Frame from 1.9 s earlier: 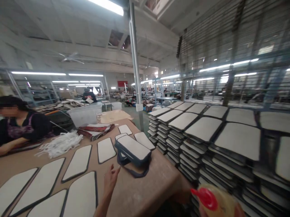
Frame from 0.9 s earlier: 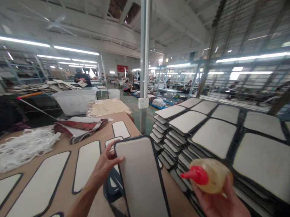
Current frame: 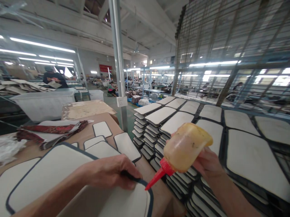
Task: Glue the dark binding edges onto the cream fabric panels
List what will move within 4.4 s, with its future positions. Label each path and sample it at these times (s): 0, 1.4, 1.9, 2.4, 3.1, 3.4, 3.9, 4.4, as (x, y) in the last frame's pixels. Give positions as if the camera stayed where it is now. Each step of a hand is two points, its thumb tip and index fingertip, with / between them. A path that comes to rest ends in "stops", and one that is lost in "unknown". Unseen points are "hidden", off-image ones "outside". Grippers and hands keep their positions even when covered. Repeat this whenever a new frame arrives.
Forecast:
glue bottle with red nozzle: (184, 149) (187, 156) (189, 157) (187, 164) (184, 167) (182, 165) (184, 169) (184, 162)
cream panel with dark binding: (84, 190) (66, 214) outside outside outside outside outside (78, 208)
left hand: (140, 193)/(137, 199) (134, 206)/(141, 206) (128, 195)/(128, 203) (123, 178)/(128, 185) (121, 168)/(128, 170) (120, 165)/(126, 167) (118, 161)/(125, 162) (115, 156)/(122, 154)
right hand: (197, 146)/(184, 132) (198, 156)/(184, 133) (198, 160)/(187, 136) (195, 167)/(183, 144) (192, 169)/(182, 144) (192, 168)/(180, 146) (191, 169)/(181, 147) (193, 166)/(183, 145)

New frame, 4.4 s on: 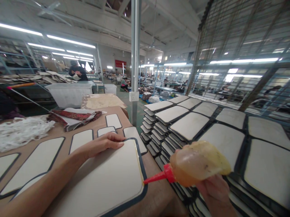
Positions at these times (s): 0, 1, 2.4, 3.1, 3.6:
glue bottle with red nozzle: (196, 164) hidden (201, 129) (188, 128) (183, 136)
cream panel with dark binding: (93, 184) (114, 164) (127, 157) (128, 164) (124, 169)
left hand: (125, 146)/(132, 145) (123, 135)/(125, 132) (122, 137)/(118, 135) (118, 146)/(120, 143) (115, 150)/(114, 146)

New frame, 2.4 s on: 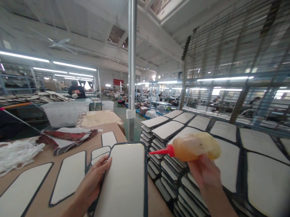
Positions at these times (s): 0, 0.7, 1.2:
glue bottle with red nozzle: (193, 147) (181, 147) (177, 156)
cream panel with dark binding: (123, 184) (124, 193) (119, 199)
left hand: (118, 160)/(114, 157) (114, 171)/(115, 167) (110, 176)/(109, 170)
right hand: (203, 150)/(200, 136) (190, 150)/(188, 134) (185, 158)/(183, 141)

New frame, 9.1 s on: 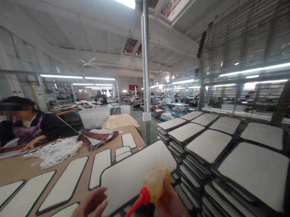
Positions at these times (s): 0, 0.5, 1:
glue bottle with red nozzle: (155, 184) (141, 193) (182, 168)
cream panel with dark binding: (136, 172) (121, 179) (101, 186)
right hand: (165, 176)/(158, 171) (149, 186)/(138, 187) (195, 165)/(190, 157)

